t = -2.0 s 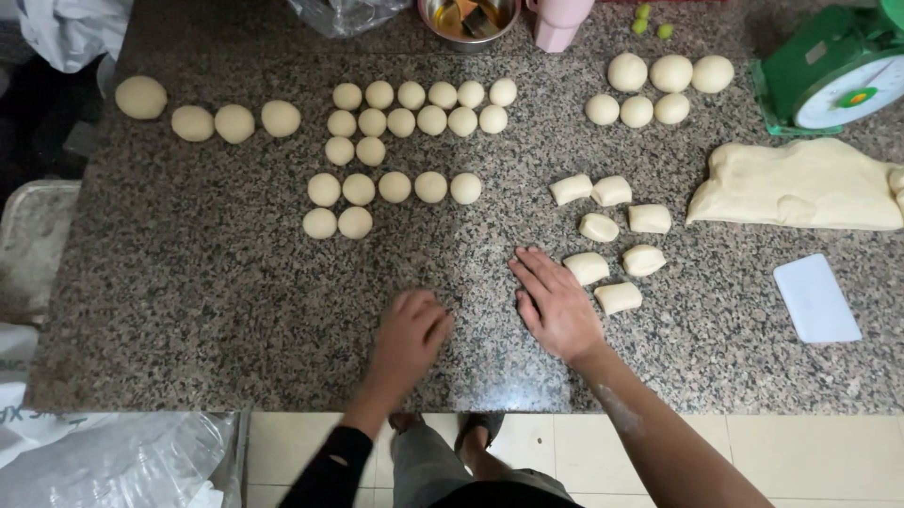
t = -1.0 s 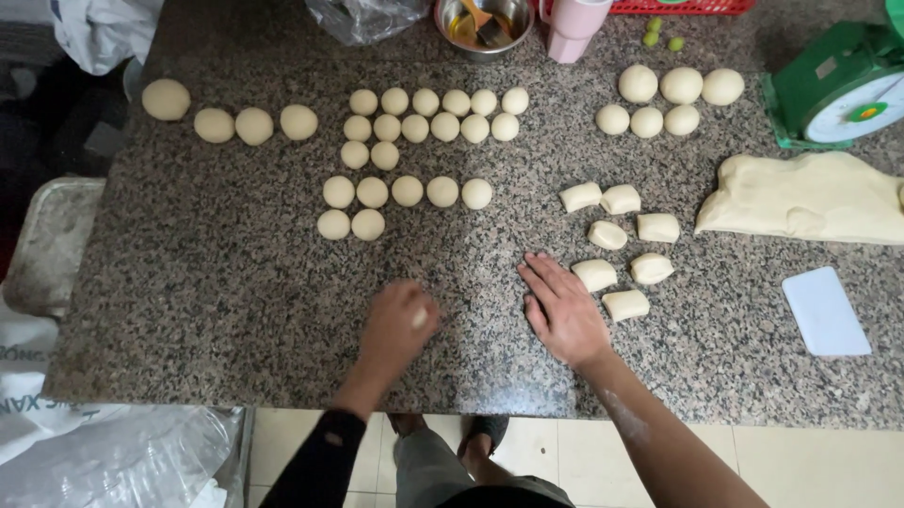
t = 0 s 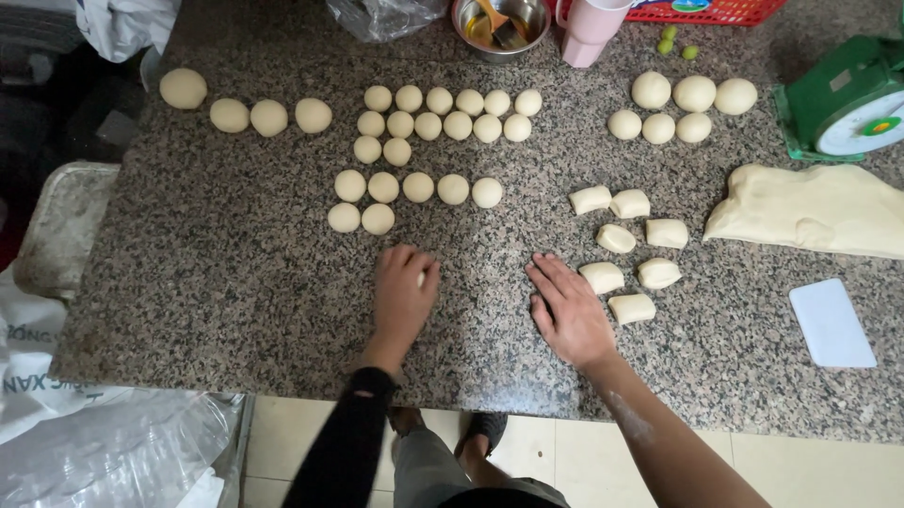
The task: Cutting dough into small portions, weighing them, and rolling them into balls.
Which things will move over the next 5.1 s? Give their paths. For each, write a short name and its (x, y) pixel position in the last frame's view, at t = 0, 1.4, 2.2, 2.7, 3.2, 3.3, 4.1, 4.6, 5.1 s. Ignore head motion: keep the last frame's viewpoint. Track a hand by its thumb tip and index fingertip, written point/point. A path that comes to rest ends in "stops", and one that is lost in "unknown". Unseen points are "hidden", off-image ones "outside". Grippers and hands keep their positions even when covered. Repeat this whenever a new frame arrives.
small dough piece: (420, 279) hidden (419, 302) (417, 283) (414, 262) (418, 229) (421, 217) stops
small dough piece: (602, 277) (602, 277) (602, 277) (602, 277) (602, 277) (602, 277) (602, 277) (601, 289) (544, 283)
left hand: (438, 265)/(430, 265) (450, 277)/(441, 283) (434, 286)/(424, 288) (452, 316)/(437, 309) (423, 273)/(422, 228) (429, 242)/(425, 192) (427, 227)/(423, 181) (422, 296)/(413, 254) (434, 329)/(424, 292)
right hand: (534, 297)/(531, 265) (534, 297)/(531, 265) (535, 293)/(533, 262) (536, 292)/(534, 261) (535, 295)/(532, 263) (535, 295)/(532, 263) (537, 296)/(534, 264) (613, 290)/(592, 262) (537, 278)/(536, 270)

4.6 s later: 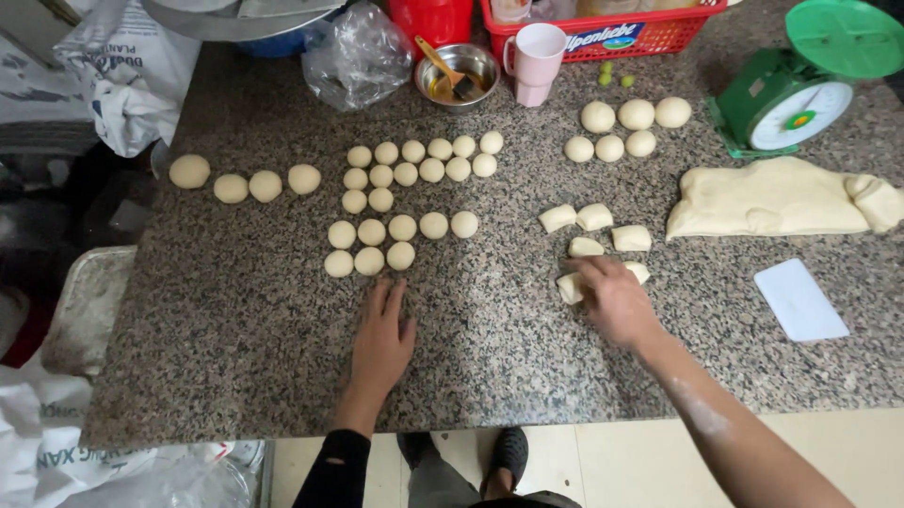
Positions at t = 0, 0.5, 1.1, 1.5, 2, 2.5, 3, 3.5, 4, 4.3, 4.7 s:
small dough piece: (572, 288) (521, 289) (209, 388) (229, 430) (353, 370) (428, 332) hidden hidden hidden hidden hidden
left hand: (413, 318)/(400, 280) (426, 347)/(414, 314) (179, 417)/(178, 384) (201, 455)/(209, 421) (354, 376)/(337, 360) (403, 348)/(393, 337) (465, 336)/(453, 336) (444, 333)/(433, 333) (444, 334)/(434, 337) (447, 316)/(440, 319) (426, 290)/(419, 301)
right hand: (587, 289)/(564, 266) (516, 287)/(516, 282) (209, 375)/(206, 349) (233, 418)/(226, 395) (386, 333)/(374, 310) (485, 294)/(476, 259) (492, 290)/(482, 252) stops

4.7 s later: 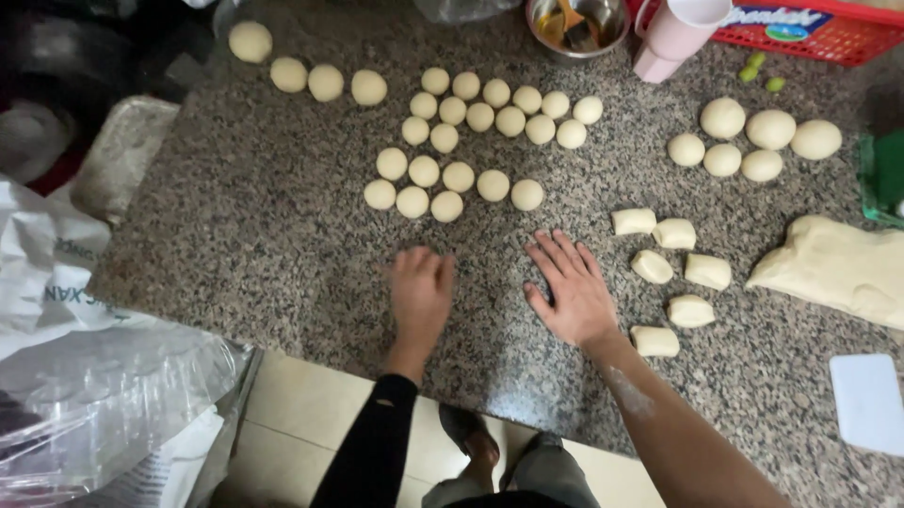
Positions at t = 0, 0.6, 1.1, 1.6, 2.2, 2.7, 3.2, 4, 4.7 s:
small dough piece: hidden hidden hidden (434, 331) (410, 284) hidden hidden hidden (453, 325)
left hand: (458, 267)/(447, 275) (467, 314)/(457, 314) (459, 321)/(448, 317) (455, 326)/(444, 325) (421, 264)/(414, 271) (434, 270)/(432, 275) (466, 285)/(459, 290) (473, 281)/(468, 286) (470, 312)/(461, 314)

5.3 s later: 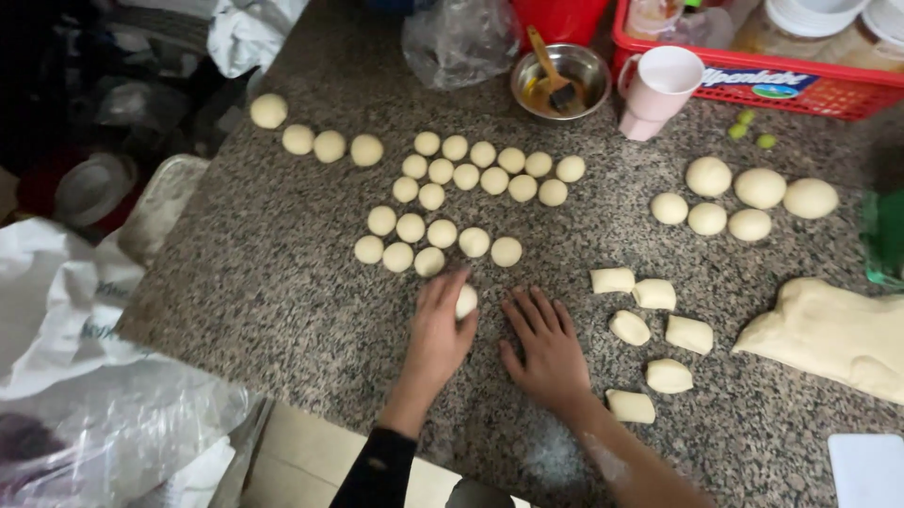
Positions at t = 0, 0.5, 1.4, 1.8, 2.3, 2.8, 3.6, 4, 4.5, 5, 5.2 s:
small dough piece: (465, 301) (467, 276) stops
small dough piece: (630, 406) (630, 406) (624, 422) (477, 371) hidden hidden hidden hidden hidden hidden (435, 360)
left hand: (474, 312)/(463, 267) (475, 285)/(468, 245) (468, 367)/(466, 330) (430, 393)/(428, 355) (513, 402)/(504, 392) (498, 395)/(484, 392) (493, 359)/(482, 363) (487, 340)/(475, 346) (478, 352)/(467, 353) (483, 387)/(471, 381) (454, 351)/(444, 351)
right hand: (504, 343)/(508, 299) (501, 348)/(507, 300) (621, 439)/(622, 393) (478, 369)/(483, 350) (550, 376)/(548, 338) (547, 377)/(549, 335) (550, 375)/(550, 335) stops

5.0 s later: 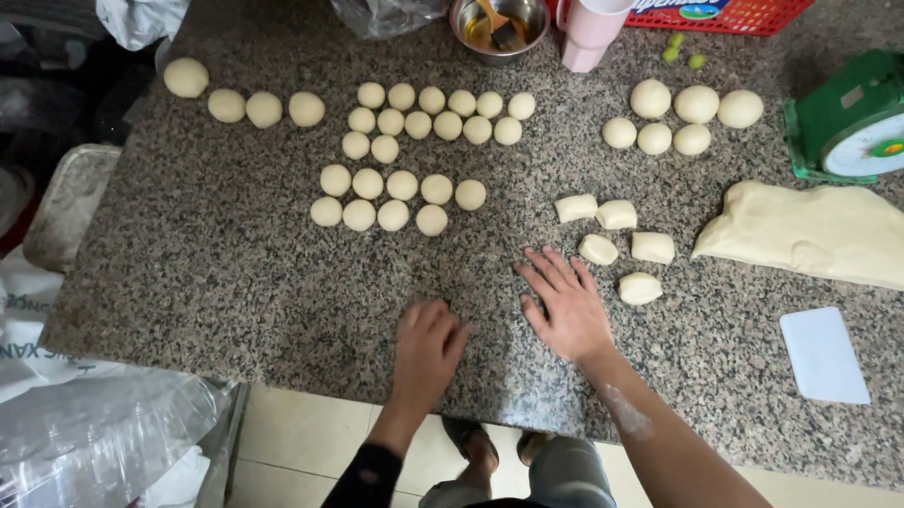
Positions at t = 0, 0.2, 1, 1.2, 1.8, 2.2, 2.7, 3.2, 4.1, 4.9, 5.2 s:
small dough piece: hidden (412, 308) (413, 290) (413, 284) hidden hidden hidden (417, 343) (474, 221) (465, 227) (465, 227)
left hand: (463, 326)/(451, 324) (430, 297)/(420, 300) (456, 328)/(445, 323) (427, 270)/(419, 277) (459, 323)/(451, 323) (461, 302)/(450, 307) (456, 330)/(443, 331) (439, 342)/(425, 332) (483, 236)/(483, 192) (477, 284)/(464, 237) (462, 321)/(443, 284)
right hand: (525, 298)/(519, 262) (525, 298)/(520, 262) (523, 297)/(518, 261) (522, 295)/(518, 260) (520, 293)/(517, 260) (523, 296)/(519, 260) (522, 296)/(519, 262) (523, 296)/(520, 262) (522, 299)/(518, 263) (528, 296)/(530, 256) (595, 247)/(606, 226)

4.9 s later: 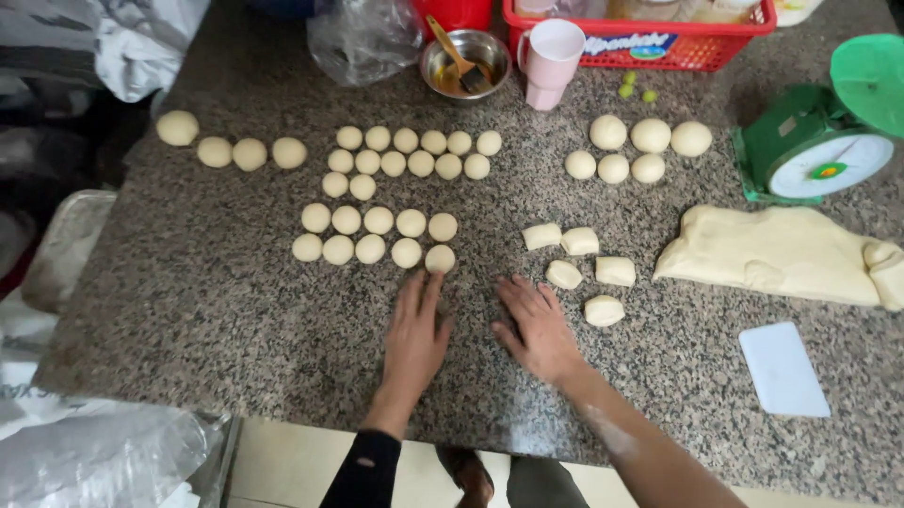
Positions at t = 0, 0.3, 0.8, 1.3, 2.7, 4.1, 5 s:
small dough piece: (564, 274) (560, 273) (445, 327) hidden hidden hidden hidden
left hand: (448, 314)/(433, 269) (436, 351)/(416, 315) (414, 395)/(395, 364) (451, 337)/(444, 332) (415, 317)/(407, 322) stops
right hand: (497, 324)/(498, 285) (561, 274)/(572, 253) (445, 331)/(441, 310) (488, 325)/(481, 288) stops

